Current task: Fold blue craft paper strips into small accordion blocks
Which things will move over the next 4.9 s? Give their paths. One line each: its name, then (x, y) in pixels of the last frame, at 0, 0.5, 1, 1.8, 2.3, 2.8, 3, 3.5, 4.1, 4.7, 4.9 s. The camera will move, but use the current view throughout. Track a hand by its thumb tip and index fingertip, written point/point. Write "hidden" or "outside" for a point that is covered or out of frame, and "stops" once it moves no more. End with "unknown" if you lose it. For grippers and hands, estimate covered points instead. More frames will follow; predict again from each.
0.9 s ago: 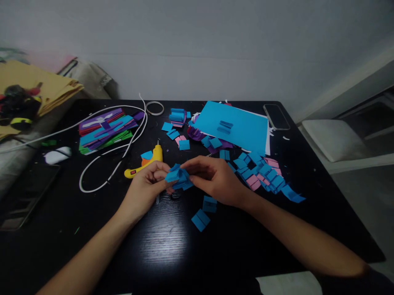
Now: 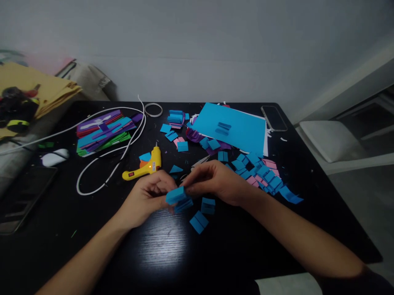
stack of folded blue paper: (179, 199) (181, 196) (180, 192) (180, 191) (182, 197) (191, 223) (191, 221) (192, 220) (192, 218) stops
folded blue paper piece: (214, 144) (214, 144) (216, 145) (204, 149) (211, 178) stops
folded blue paper piece: (182, 147) (182, 147) (182, 147) (182, 147) (182, 147) (183, 147) (185, 150) (183, 175) (178, 172) (181, 165) (181, 165)
folded blue paper piece: (176, 169) (176, 169) (176, 169) (176, 169) (176, 169) (176, 169) (176, 169) (176, 169) (176, 169) (182, 167) (186, 153)
left hand: (180, 197)/(174, 193) (183, 194)/(175, 194) (183, 192)/(174, 191) (182, 189)/(174, 190) (183, 197)/(175, 195) (190, 220)/(186, 217) (190, 218)/(186, 215) (191, 217)/(186, 216) (190, 216)/(185, 213) stops
right hand: (184, 195)/(181, 187) (221, 146)/(219, 141) (220, 149)/(213, 143) (208, 146)/(203, 141) (215, 150)/(207, 155) (184, 151)/(179, 139) (184, 153)/(182, 148) (185, 182)/(181, 173) (176, 172)/(172, 167) (181, 169)/(175, 169) (183, 156)/(176, 151)

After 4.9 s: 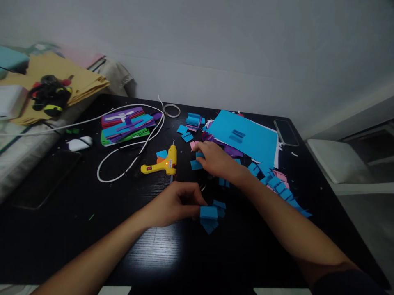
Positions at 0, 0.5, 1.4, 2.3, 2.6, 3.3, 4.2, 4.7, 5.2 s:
stack of folded blue paper: (209, 215) (210, 216) (208, 215) (205, 205) (205, 205) (198, 186) stops
folded blue paper piece: (182, 129) (181, 130) (190, 138) (205, 166) stops
folded blue paper piece: hidden hidden hidden hidden hidden (264, 167) (258, 165) (248, 164) (245, 165)
left hand: (209, 213)/(202, 210) (209, 215)/(204, 212) (207, 213)/(202, 210) (203, 203)/(199, 202) (204, 203)/(198, 203) (199, 184)/(192, 184) (200, 185)/(193, 186) (204, 186)/(193, 186) (205, 186)/(193, 185)
right hand: (197, 157)/(191, 152) (190, 135)/(182, 134) (192, 138)/(187, 127) (210, 163)/(205, 156) (215, 161)/(208, 155) (208, 188)/(196, 179) (254, 171)/(249, 168) (250, 166)/(245, 166) (247, 165)/(245, 166)

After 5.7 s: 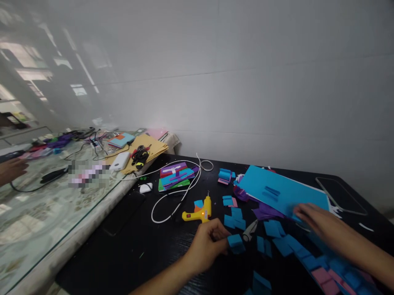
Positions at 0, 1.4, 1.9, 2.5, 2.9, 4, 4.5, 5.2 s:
stack of folded blue paper: (236, 243) (235, 238) (236, 242) (235, 244) (234, 247) (240, 255) (238, 247) (233, 236)
folded blue paper piece: (297, 217) (246, 225) (248, 236) (243, 235) (239, 237) hidden hidden hidden
folded blue paper piece: hidden hidden hidden hidden (293, 236) (299, 236) (267, 239) (249, 230)
left hand: (240, 242)/(229, 240) (237, 239)/(229, 237) (241, 241)/(230, 241) (239, 240)/(228, 232) (241, 246)/(229, 244) (243, 253)/(236, 254) (242, 246)/(232, 246) (238, 237)/(229, 236)
right hand: (294, 213)/(295, 220) (242, 231)/(241, 220) (242, 229)/(243, 228) (243, 237)/(237, 231) (241, 245)/(236, 238) (295, 241)/(287, 232) (262, 239)/(255, 237) (239, 233)/(249, 222)

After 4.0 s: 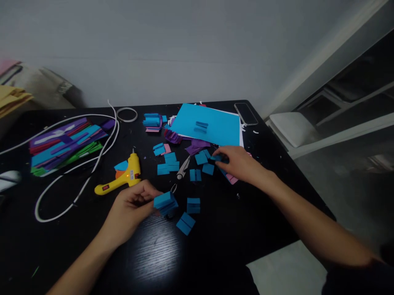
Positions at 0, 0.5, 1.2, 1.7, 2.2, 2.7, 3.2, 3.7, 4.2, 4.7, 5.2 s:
stack of folded blue paper: (165, 203) (163, 196) (156, 190) (160, 192) (158, 194) (159, 204) (163, 209) (165, 207) (167, 209) (164, 205) (160, 203)
folded blue paper piece: (217, 158) (182, 181) (165, 180) (160, 186) (150, 188) hidden hidden hidden hidden hidden hidden
creased blue paper strip: (262, 184) (262, 184) (262, 184) (262, 184) (262, 184) (262, 184) (264, 182) (266, 181) (213, 187) (174, 201) (167, 202)
left hand: (168, 200)/(162, 204) (166, 194)/(158, 197) (160, 188)/(153, 190) (165, 191)/(154, 193) (164, 192)/(153, 189) (166, 201)/(155, 201) (170, 207)/(160, 207) (170, 202)/(163, 205) (171, 205)/(164, 205) (167, 202)/(159, 204) (168, 204)/(155, 203)
right hand: (216, 162)/(211, 157) (186, 177)/(179, 179) (163, 183)/(175, 166) (165, 180)/(168, 177) (164, 188)/(161, 180) (162, 200)/(161, 191) (236, 169)/(232, 165) (270, 182)/(264, 174) (224, 176)/(210, 173) (175, 195)/(160, 182) (165, 189)/(163, 183)

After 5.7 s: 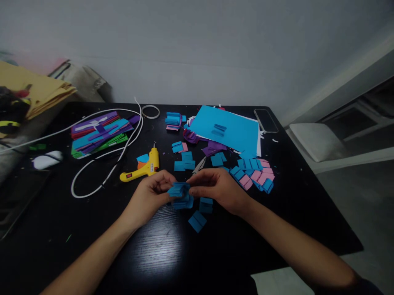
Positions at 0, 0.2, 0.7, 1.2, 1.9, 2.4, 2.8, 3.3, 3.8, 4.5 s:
stack of folded blue paper: (180, 196) (180, 196) (181, 196) (182, 193) (182, 195) (187, 197) (187, 196) (208, 135) (204, 119) (226, 126)
left hand: (186, 193)/(176, 189) (185, 194)/(177, 192) (187, 192)/(177, 193) (187, 193)/(180, 192) (188, 191)/(181, 190) (185, 192)/(184, 193) (186, 195)/(185, 194) (187, 187)/(186, 188) (185, 188)/(186, 188) (190, 141)/(183, 128)
right hand: (187, 195)/(186, 183) (186, 196)/(188, 184) (188, 194)/(187, 184) (189, 190)/(187, 184) (188, 193)/(187, 186) (189, 194)/(189, 188) (190, 194)/(188, 188) (210, 137)/(210, 131) (206, 121)/(206, 116) (235, 129)/(237, 123)

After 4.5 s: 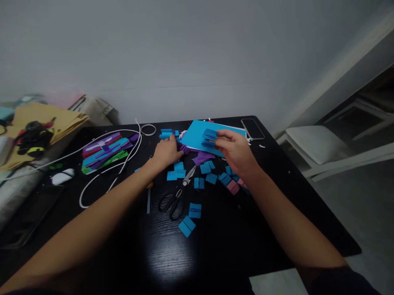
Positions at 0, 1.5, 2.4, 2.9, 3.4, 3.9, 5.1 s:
stack of folded blue paper: (209, 138) (205, 139) (205, 139) (205, 139) (205, 139) (205, 139) (168, 168)
stack of folded purple paper: (182, 147) (166, 181) (170, 184) (171, 181) (143, 138) (150, 140) (135, 144)
left hand: (183, 152)/(176, 142) (172, 182)/(165, 173) (176, 187)/(169, 178) (171, 184)/(168, 179) (149, 142)/(148, 139) (154, 142)/(151, 139) (168, 173)/(171, 170)
right hand: (211, 141)/(213, 136) (175, 179)/(172, 174) (171, 185)/(171, 178) (171, 183)/(175, 175) (181, 167)/(183, 159) (217, 133)/(215, 130) (175, 166)/(164, 165)

